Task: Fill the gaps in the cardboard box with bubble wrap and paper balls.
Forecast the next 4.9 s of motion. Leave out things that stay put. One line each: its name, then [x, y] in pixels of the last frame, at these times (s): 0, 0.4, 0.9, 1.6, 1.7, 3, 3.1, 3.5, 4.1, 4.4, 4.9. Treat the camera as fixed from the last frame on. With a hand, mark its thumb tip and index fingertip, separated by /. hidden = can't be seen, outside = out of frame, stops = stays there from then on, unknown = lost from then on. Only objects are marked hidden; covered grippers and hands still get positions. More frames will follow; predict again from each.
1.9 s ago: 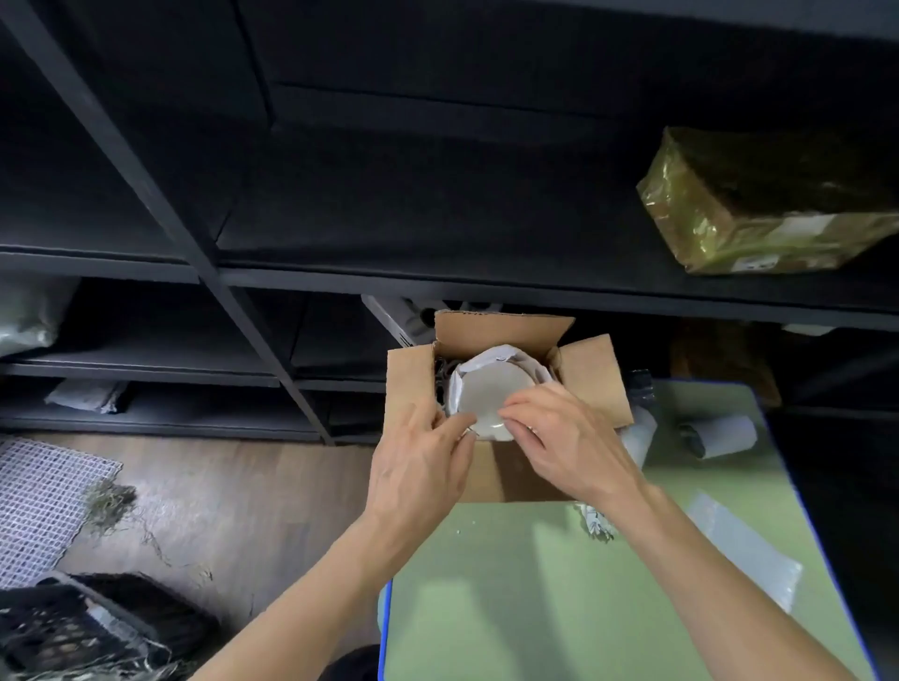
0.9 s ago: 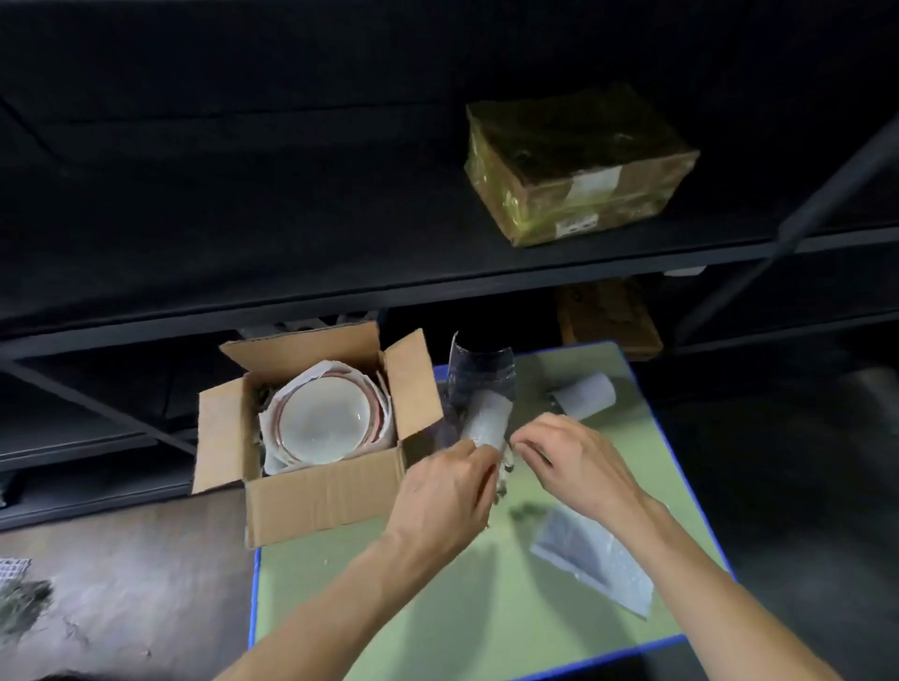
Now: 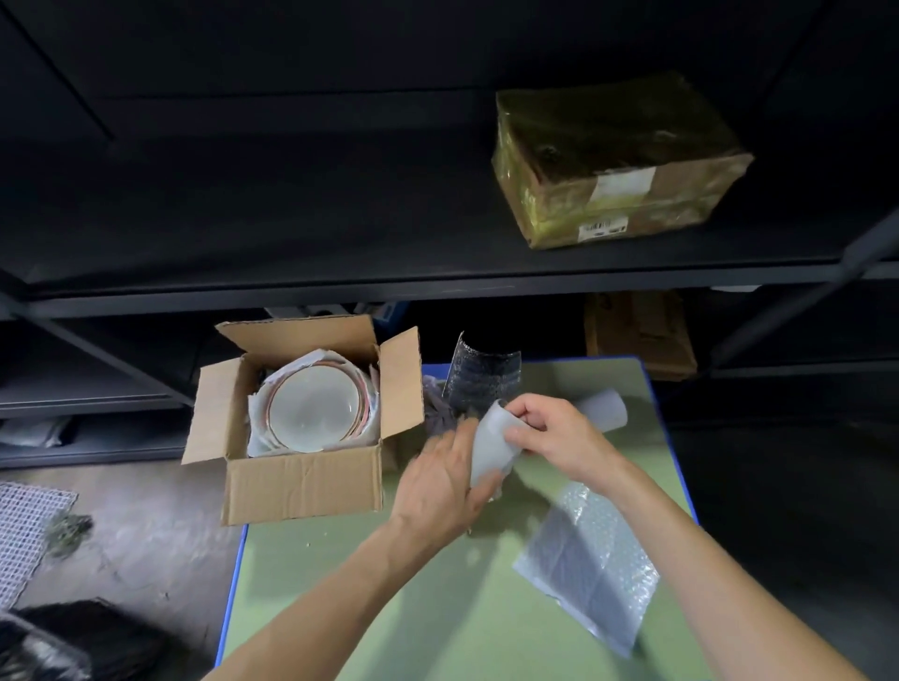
white foil-lined bubble wrap piece: [494, 442] [500, 468] [458, 496] [430, 495] [418, 485] [361, 449] [364, 441] [386, 364] [351, 358] [349, 357] [359, 365]
left hand: [499, 470]/[477, 422] [482, 459]/[479, 451] [437, 479]/[440, 469] [407, 495]/[408, 472] [405, 496]/[397, 456] [344, 452]/[338, 434] [347, 444]/[345, 424] [338, 387]/[376, 368] [335, 387]/[357, 385] [336, 387]/[349, 386] [337, 385]/[356, 379]
right hand: [509, 437]/[501, 431] [506, 461]/[495, 422] [463, 483]/[461, 462] [431, 481]/[439, 462] [421, 477]/[427, 455] [360, 455]/[352, 438] [364, 446]/[350, 429] [388, 366]/[383, 353] [364, 353]/[351, 339] [357, 367]/[347, 348] [373, 374]/[364, 361]

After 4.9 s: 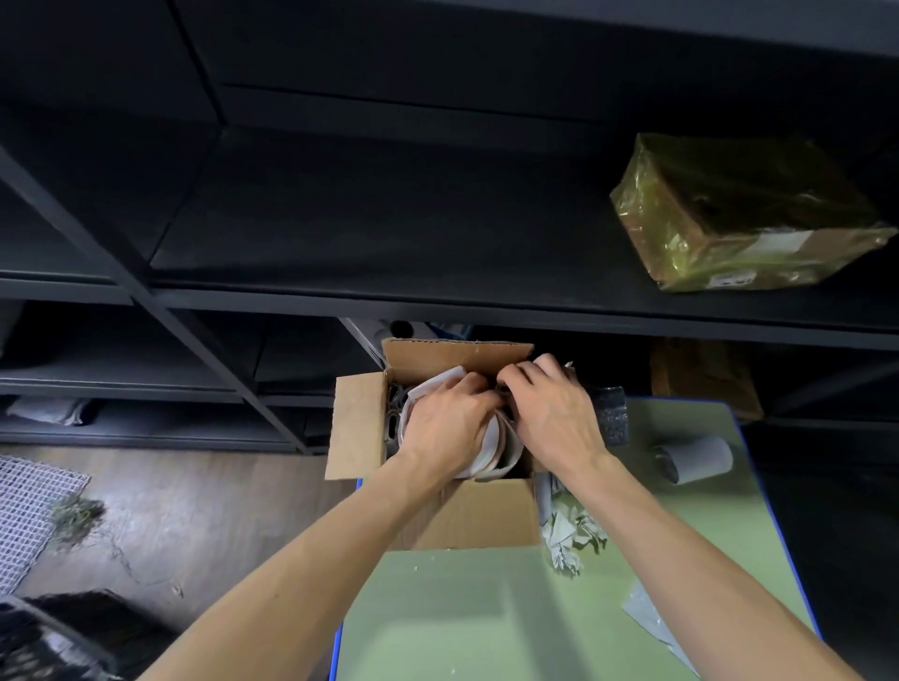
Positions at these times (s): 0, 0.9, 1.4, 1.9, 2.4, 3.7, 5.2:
silver foil bubble wrap sheet: [608, 416] [608, 416] [608, 416] [608, 416] [689, 441] [713, 613] [707, 584]
left hand: [488, 412]/[496, 406] [531, 420]/[533, 407] [634, 493]/[624, 496] [615, 500]/[612, 472] [671, 503]/[664, 466] [656, 530]/[642, 529] [634, 531]/[645, 519]
right hand: [519, 404]/[511, 390] [579, 405]/[568, 399] [649, 446]/[644, 431] [628, 429]/[640, 432] [728, 445]/[714, 432] [687, 532]/[682, 528] [662, 533]/[674, 512]

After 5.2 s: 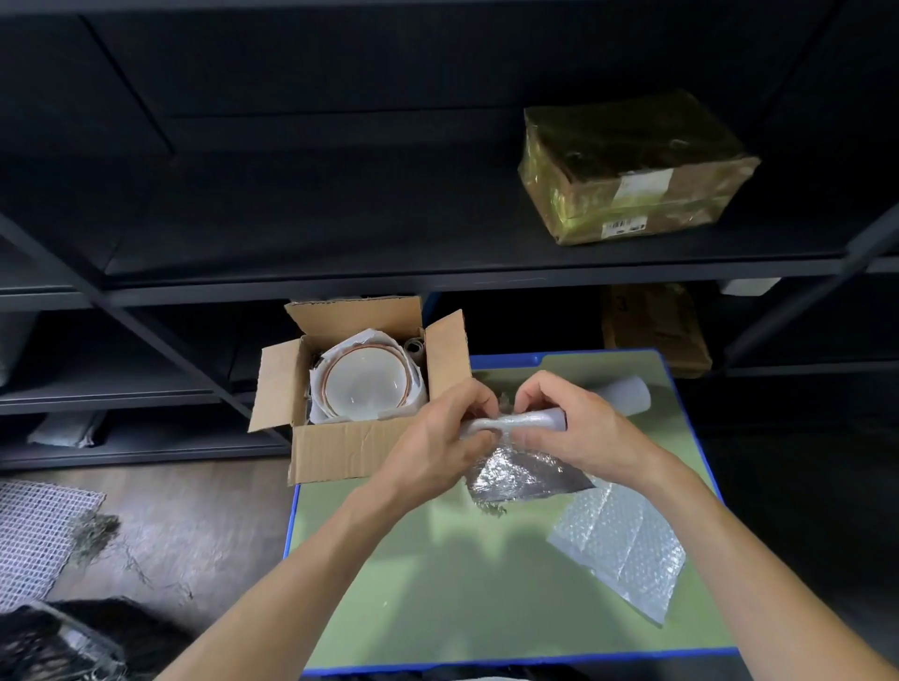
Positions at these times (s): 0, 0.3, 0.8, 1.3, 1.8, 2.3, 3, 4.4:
silver foil bubble wrap sheet: [520, 455] [509, 441] [457, 438] [390, 424] [432, 404] [414, 402] [397, 405] [411, 409]
left hand: [493, 436]/[494, 421] [500, 427]/[480, 414] [442, 425]/[431, 416] [373, 416]/[366, 408] [399, 402]/[392, 388] [397, 385]/[384, 397] [392, 392]/[385, 401] [392, 384]/[376, 409]
right hand: [511, 432]/[522, 413] [507, 428]/[518, 410] [459, 431]/[459, 416] [394, 433]/[390, 413] [434, 410]/[426, 396] [433, 395]/[402, 398] [398, 400]/[399, 399] [422, 437]/[411, 422]

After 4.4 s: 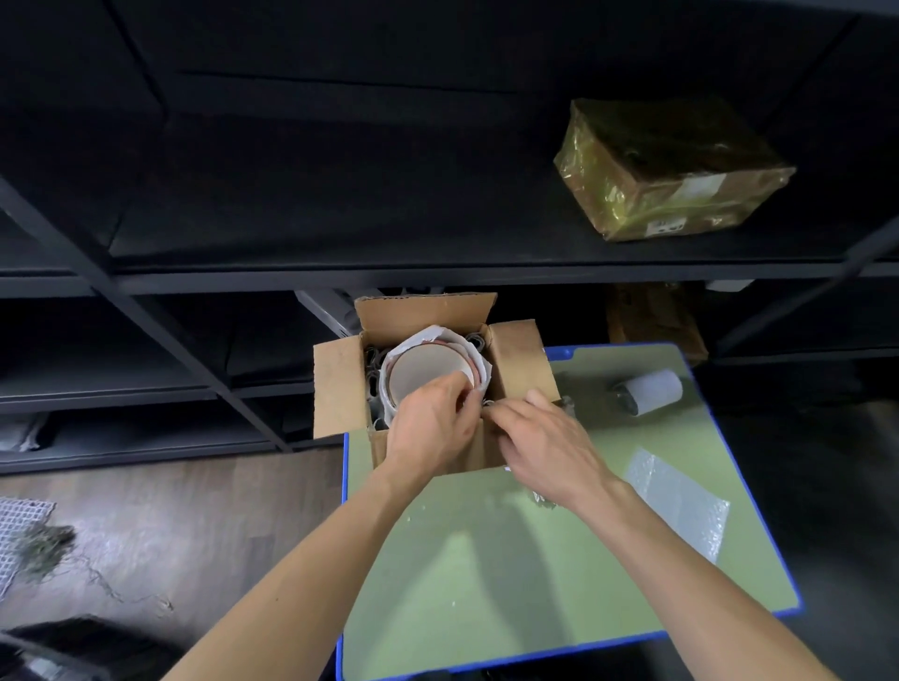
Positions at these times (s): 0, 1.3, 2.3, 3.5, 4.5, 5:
curled white bubble wrap roll: [649, 392] [648, 392] [630, 411] [509, 394] [439, 418] [478, 406]
left hand: [478, 384]/[455, 410] [610, 439]/[604, 428] [629, 413]/[619, 398] [513, 396]/[498, 386] [450, 417]/[441, 382] [482, 412]/[470, 392]
right hand: [507, 437]/[492, 422] [670, 408]/[635, 369] [632, 434]/[625, 407] [514, 404]/[528, 406] [454, 426]/[455, 415] [473, 424]/[476, 411]

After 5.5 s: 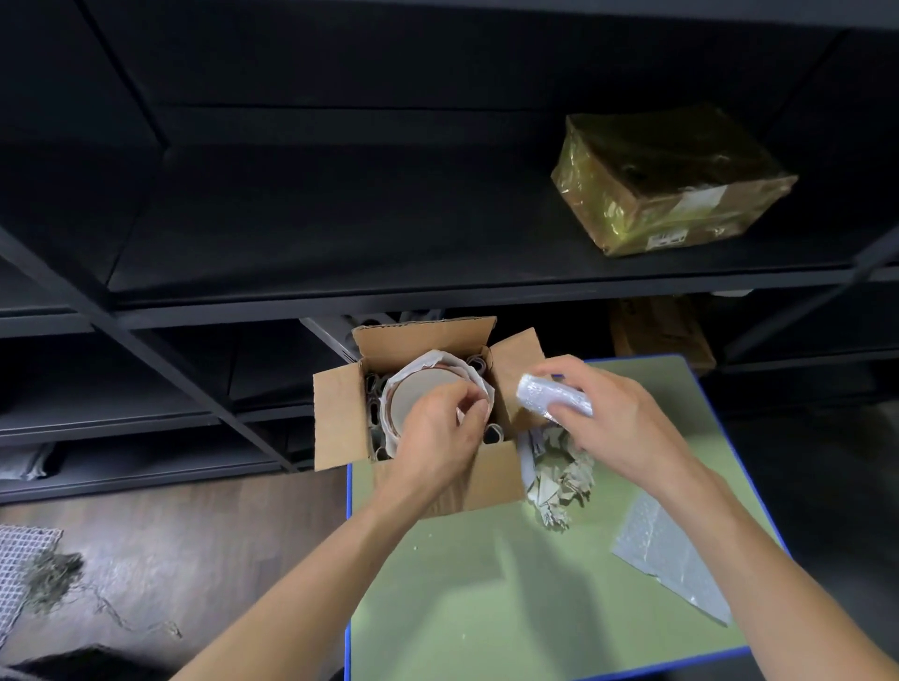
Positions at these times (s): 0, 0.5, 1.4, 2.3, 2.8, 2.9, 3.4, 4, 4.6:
curled white bubble wrap roll: [552, 397] [515, 395] [496, 397] [487, 398] [486, 398] [488, 396] [488, 397] [489, 397] [497, 404]
left hand: [484, 401]/[488, 408] [478, 393]/[471, 377] [473, 410]/[476, 388] [471, 403]/[472, 393] [472, 405]/[474, 394] [474, 401]/[474, 393] [473, 403]/[476, 393] [477, 403]/[479, 394] [485, 401]/[481, 404]
right hand: [557, 408]/[534, 375] [525, 390]/[499, 382] [495, 402]/[487, 394] [497, 400]/[491, 402] [498, 400]/[498, 408] [496, 397]/[500, 410] [499, 401]/[497, 408] [503, 409]/[506, 420] [507, 418]/[501, 428]

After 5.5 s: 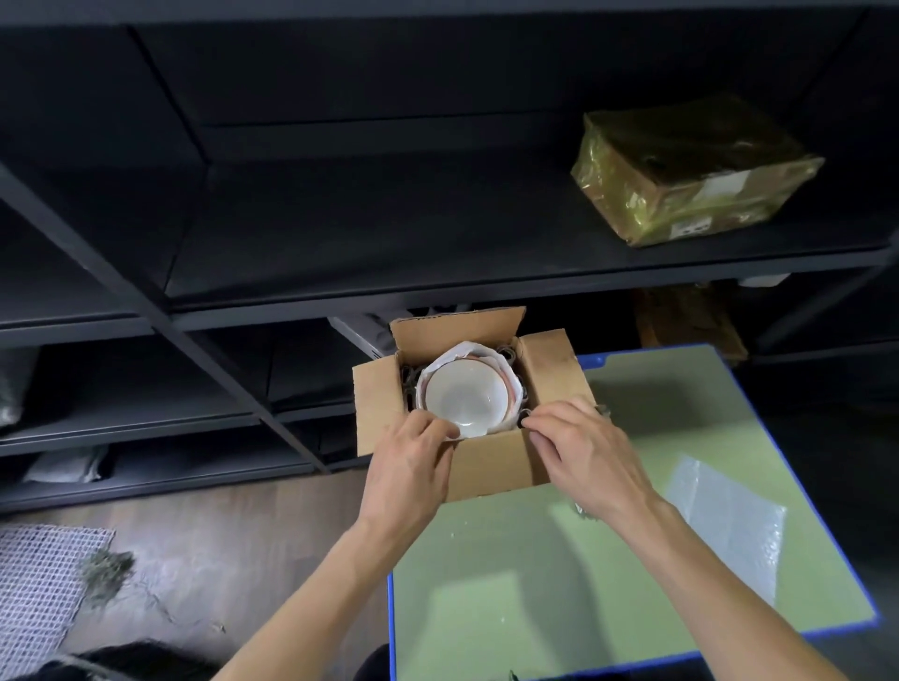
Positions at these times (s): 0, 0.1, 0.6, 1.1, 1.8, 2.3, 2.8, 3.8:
crumpled paper ball: [605, 467] [605, 467] [605, 467] [605, 467] [653, 483] [617, 437] [552, 387] [507, 355]
left hand: [448, 444]/[454, 439] [458, 445]/[464, 440] [613, 503]/[608, 510] [610, 509]/[605, 487] [664, 509]/[630, 437] [618, 443]/[615, 415] [537, 393]/[535, 379] [487, 364]/[495, 348]
right hand: [540, 438]/[531, 430] [542, 435]/[534, 431] [644, 489]/[640, 495] [627, 487]/[611, 441] [661, 497]/[652, 454] [625, 453]/[608, 404] [555, 395]/[546, 361] [521, 361]/[515, 351]

